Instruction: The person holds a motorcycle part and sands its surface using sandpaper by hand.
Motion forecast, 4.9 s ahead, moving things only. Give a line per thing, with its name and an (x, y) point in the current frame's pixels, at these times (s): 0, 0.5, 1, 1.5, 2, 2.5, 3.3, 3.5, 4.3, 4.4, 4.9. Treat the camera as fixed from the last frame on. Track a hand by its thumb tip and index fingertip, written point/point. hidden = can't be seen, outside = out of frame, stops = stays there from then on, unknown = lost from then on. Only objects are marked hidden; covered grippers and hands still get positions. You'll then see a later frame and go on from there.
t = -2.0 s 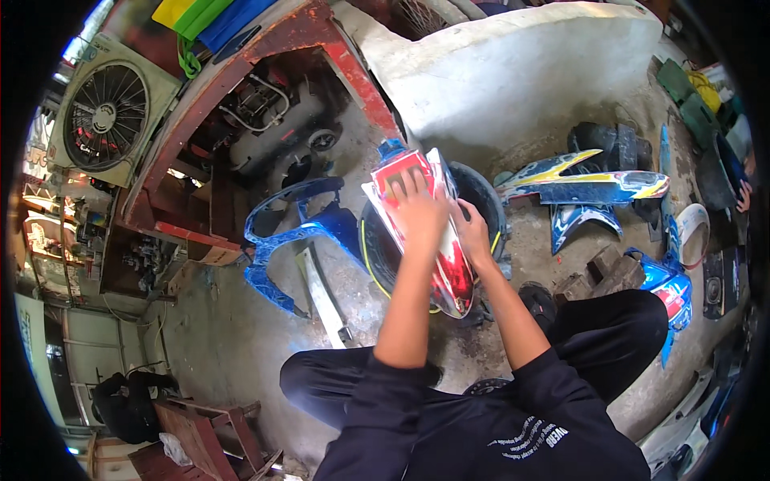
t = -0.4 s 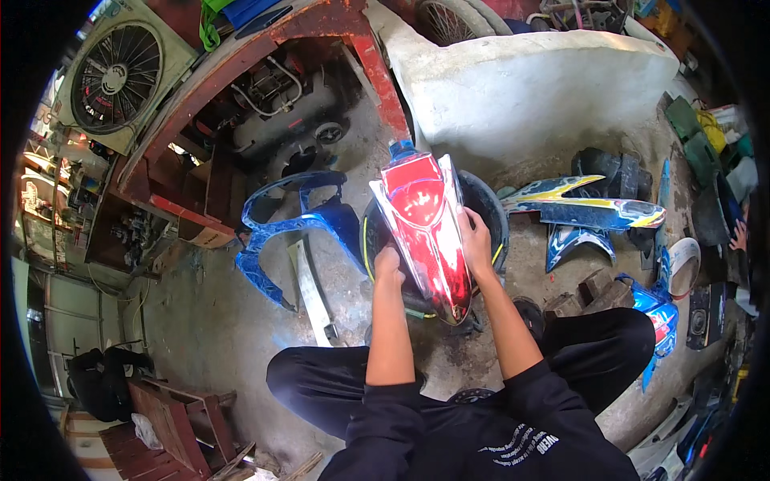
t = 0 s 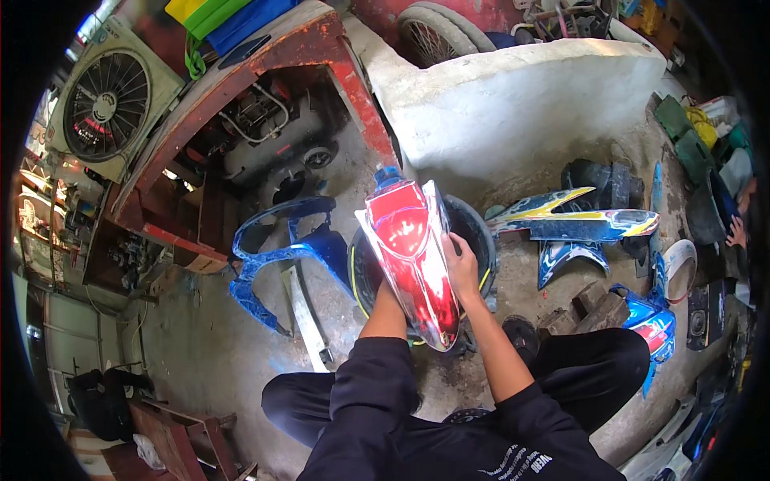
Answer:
brown sandpaper piece: hidden hidden (409, 216) (391, 204) (411, 184) (388, 208) (396, 264) (381, 231) (401, 235) (381, 220) (384, 207)
left hand: (407, 239)/(417, 239) (382, 261)/(390, 259) (426, 231)/(421, 211) (431, 226)/(413, 194) (442, 214)/(429, 182) (428, 223)/(404, 195) (423, 265)/(393, 245) (416, 239)/(389, 215) (436, 241)/(398, 218) (424, 225)/(384, 208) (428, 212)/(388, 196)
right hand: (446, 236)/(451, 236) (443, 235)/(448, 236) (443, 234)/(451, 230) (448, 233)/(449, 231) (452, 235)/(449, 231) (450, 235)/(448, 231) (446, 235)/(454, 234) (445, 233)/(452, 233) (448, 233)/(445, 244) (446, 233)/(441, 249) (447, 230)/(444, 252)

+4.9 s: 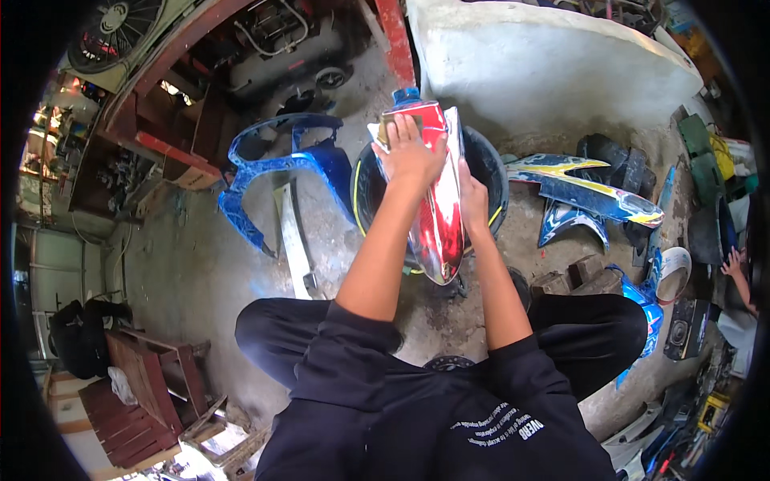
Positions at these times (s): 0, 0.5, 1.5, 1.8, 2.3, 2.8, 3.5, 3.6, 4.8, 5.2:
brown sandpaper piece: (401, 127) (412, 134) (399, 125) (402, 123) (418, 137) (397, 121) (388, 126) (387, 126) (406, 142) (389, 135)
right hand: (461, 163)/(453, 186) (463, 164)/(453, 189) (462, 165)/(450, 185) (465, 164)/(452, 185) (466, 167)/(455, 187) (462, 166)/(449, 185) (441, 186)/(457, 160) stops

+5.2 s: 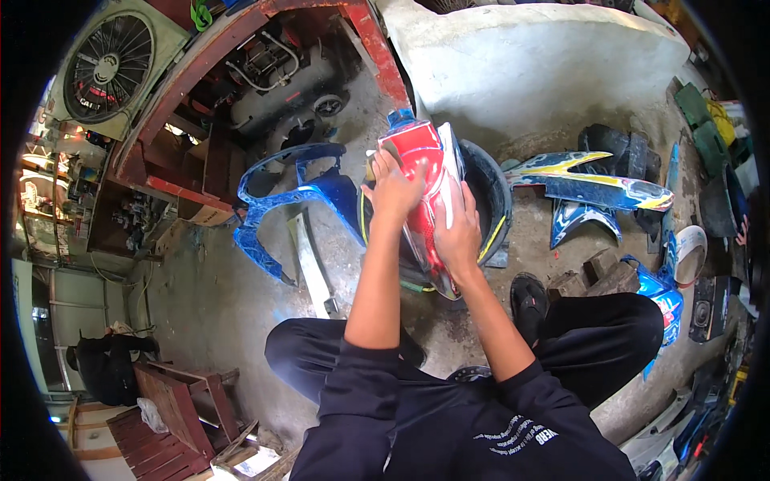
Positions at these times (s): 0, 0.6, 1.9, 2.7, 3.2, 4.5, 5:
brown sandpaper piece: (385, 159) (400, 171) (396, 150) (415, 164) (406, 162) stops
left hand: (424, 164)/(379, 153) (429, 175)/(401, 172) (431, 158)/(388, 149) (438, 171)/(397, 161) (433, 164)/(396, 159) (420, 161)/(395, 157) (427, 163)/(394, 159)

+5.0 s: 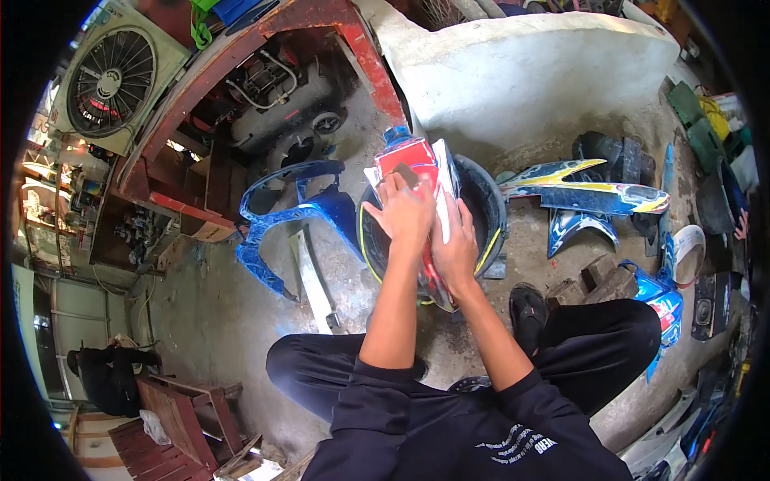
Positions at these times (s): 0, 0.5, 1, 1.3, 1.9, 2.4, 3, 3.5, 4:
brown sandpaper piece: (401, 178) (414, 181) (399, 178) (396, 176) (398, 170) (394, 176) (410, 180) (388, 168) (390, 168)

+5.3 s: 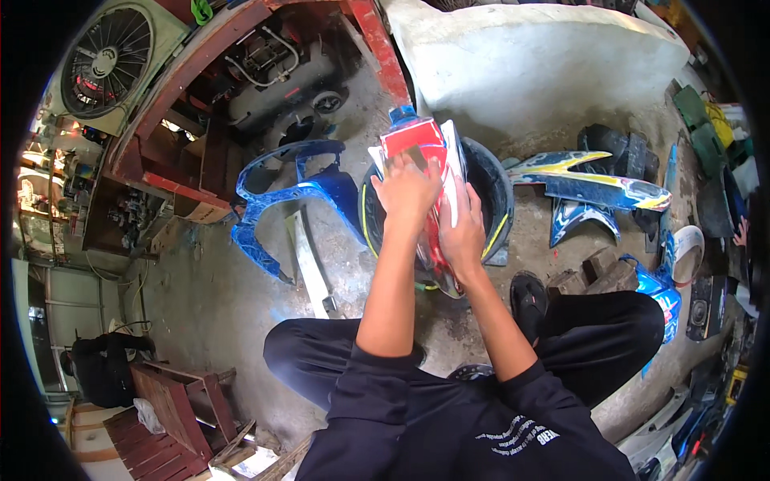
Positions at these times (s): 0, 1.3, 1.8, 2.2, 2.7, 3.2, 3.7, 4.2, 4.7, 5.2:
brown sandpaper piece: (407, 161) (392, 150) (404, 156) (404, 154) (395, 152) (400, 156) (405, 162) (406, 163) (405, 162) (404, 168)

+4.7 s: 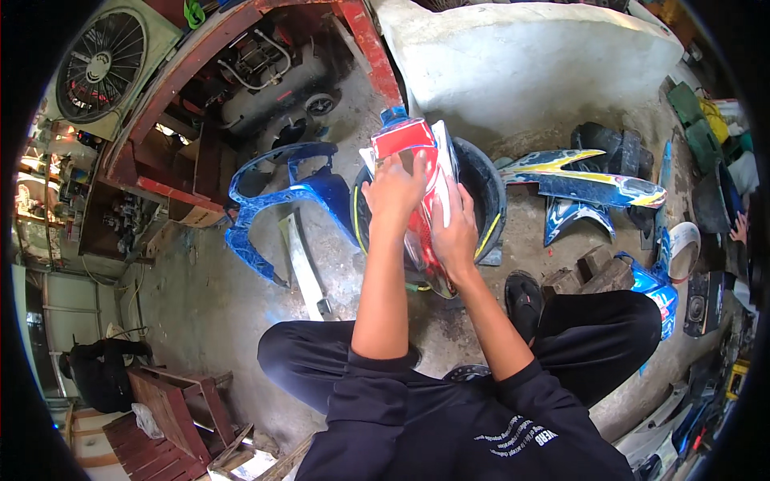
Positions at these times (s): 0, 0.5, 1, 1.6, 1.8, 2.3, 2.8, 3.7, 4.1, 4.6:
brown sandpaper piece: (398, 162) (397, 169) (405, 178) (396, 176) (392, 174) (390, 180) (394, 183) (378, 172) (384, 174) (367, 163)
left hand: (424, 158)/(389, 154) (422, 166)/(391, 159) (425, 176)/(393, 169) (419, 179)/(387, 169) (418, 172)/(387, 166) (416, 172)/(382, 172) (413, 180)/(385, 176) (398, 167)/(377, 166) (400, 164)/(376, 165) (390, 159)/(368, 159)

